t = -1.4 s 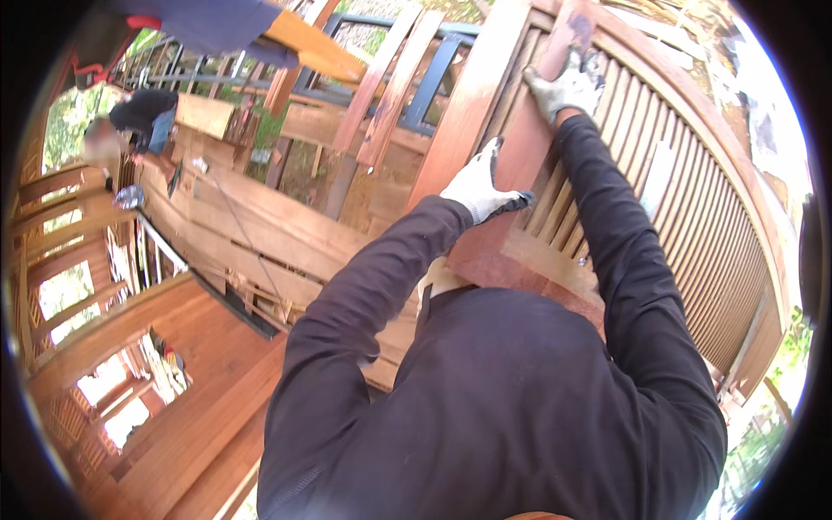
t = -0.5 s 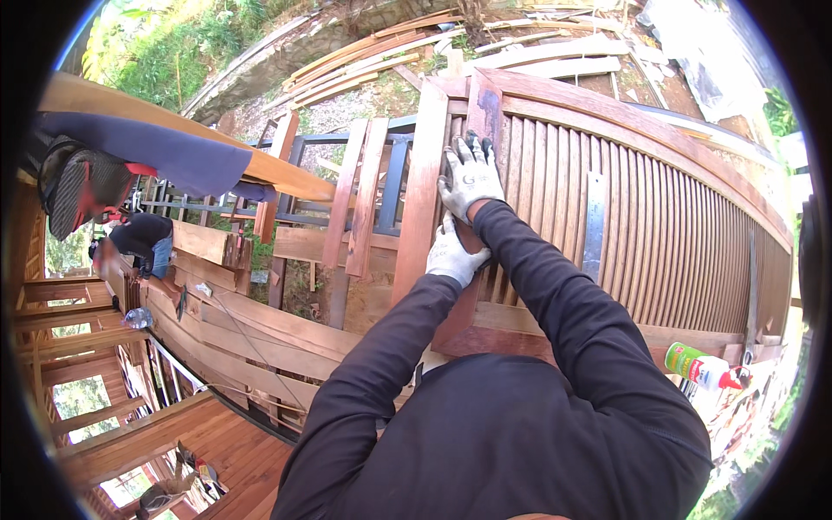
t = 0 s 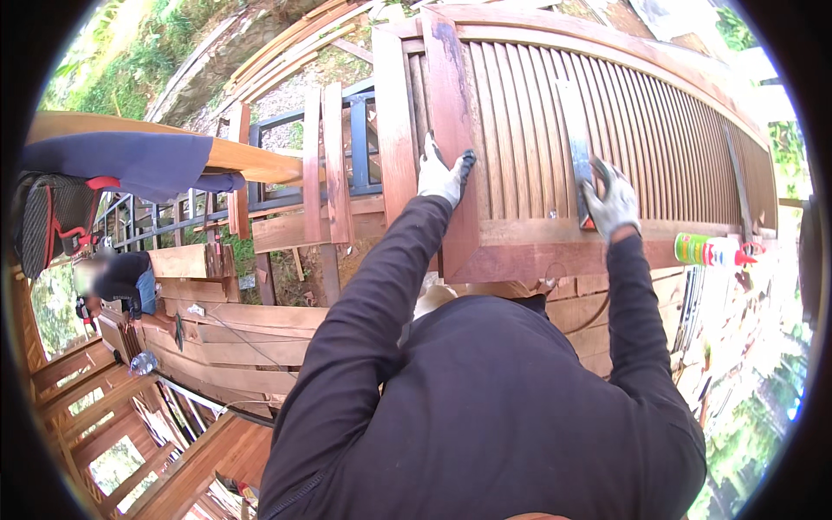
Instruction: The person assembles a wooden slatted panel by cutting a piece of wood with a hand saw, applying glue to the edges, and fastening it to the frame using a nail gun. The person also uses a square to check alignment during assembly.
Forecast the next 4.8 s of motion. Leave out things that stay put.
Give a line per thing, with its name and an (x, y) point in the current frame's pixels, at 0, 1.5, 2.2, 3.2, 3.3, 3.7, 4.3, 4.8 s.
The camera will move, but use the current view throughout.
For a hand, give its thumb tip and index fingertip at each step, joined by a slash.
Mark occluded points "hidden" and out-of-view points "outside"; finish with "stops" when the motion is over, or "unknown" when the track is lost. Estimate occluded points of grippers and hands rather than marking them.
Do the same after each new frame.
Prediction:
steel try square with orange handle: (581, 169) (502, 164) (489, 170) (483, 168) (484, 169) (485, 168) (496, 176) (491, 167)
left hand: (472, 158)/(423, 136) (475, 152)/(431, 123) (474, 152)/(429, 125) (464, 149)/(421, 121) (461, 150)/(419, 122) (469, 151)/(422, 121) (483, 148)/(436, 118) (475, 151)/(431, 123)
right hand: (585, 181)/(594, 159) (510, 200)/(515, 172) (502, 212)/(510, 188) (490, 214)/(497, 192) (490, 214)/(496, 192) (491, 221)/(509, 199) (541, 229)/(531, 210) (502, 174)/(507, 160)

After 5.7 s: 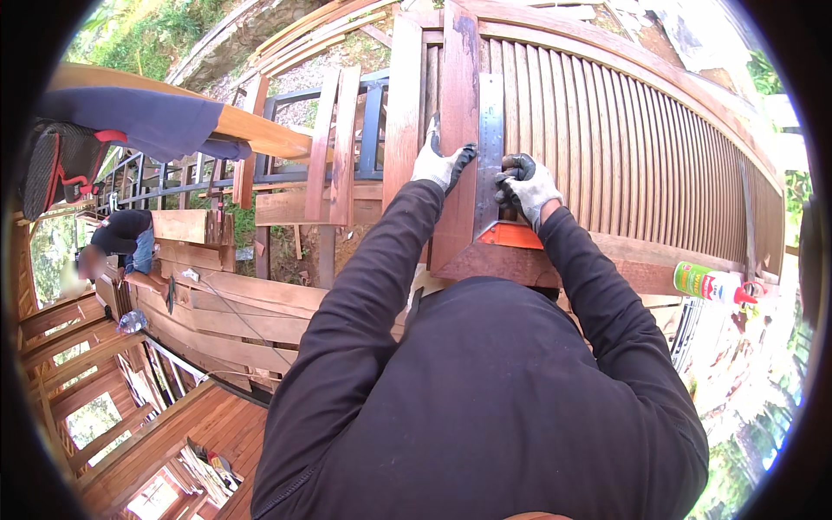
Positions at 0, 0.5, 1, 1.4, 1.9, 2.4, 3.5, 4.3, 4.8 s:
reddish mitered wooden board: (458, 127) (458, 129) (476, 122) (485, 140) (439, 133) (451, 130) (452, 115) (454, 109) (465, 140)
steel try square with orange handle: (490, 166) (489, 167) (502, 155) (555, 166) (543, 165) stops
pneumatic nail gun: hidden hidden hidden hidden (513, 280) (513, 280) (507, 243) (530, 253) (515, 313)
left hand: (475, 149)/(432, 117) (475, 149)/(432, 117) (484, 146)/(445, 117) (499, 148)/(463, 125) (457, 132)/(435, 122) (464, 136)/(421, 106) (491, 102)/(476, 80) (488, 107)/(468, 82) (485, 133)/(484, 109)
right hand: (503, 182)/(500, 162) (499, 181)/(498, 166) (521, 172)/(519, 155) (575, 167)/(578, 152) (517, 392)/(515, 395) (517, 369)/(517, 366) (501, 256)/(498, 246) (497, 259)/(498, 251) (519, 303)/(525, 298)

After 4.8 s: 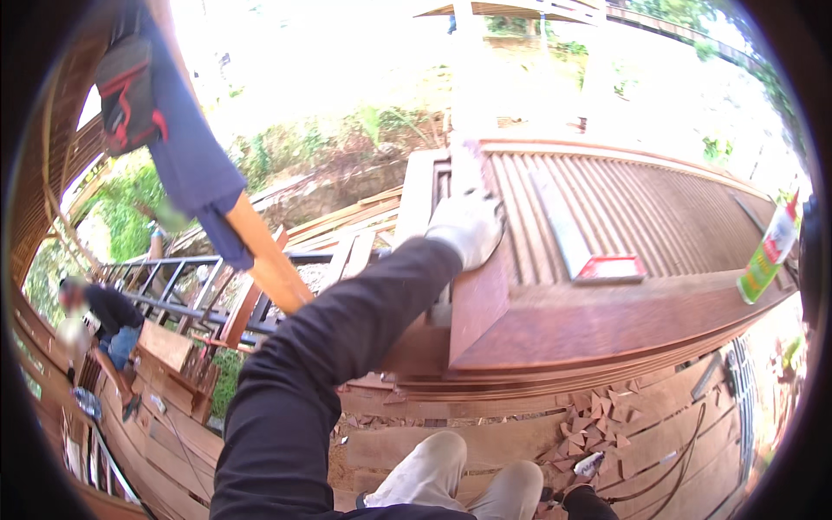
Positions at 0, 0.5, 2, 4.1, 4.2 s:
pneumatic nail gun: (555, 499) outside (566, 299) (520, 158) (519, 159)
left hand: (498, 219)/(494, 205) (492, 243)/(486, 223) (493, 269)/(502, 225) (510, 221)/(458, 210) (510, 220)/(457, 209)
right hand: (559, 485)/(564, 480) outside (580, 366)/(586, 351) (497, 128)/(508, 140) (496, 128)/(506, 140)

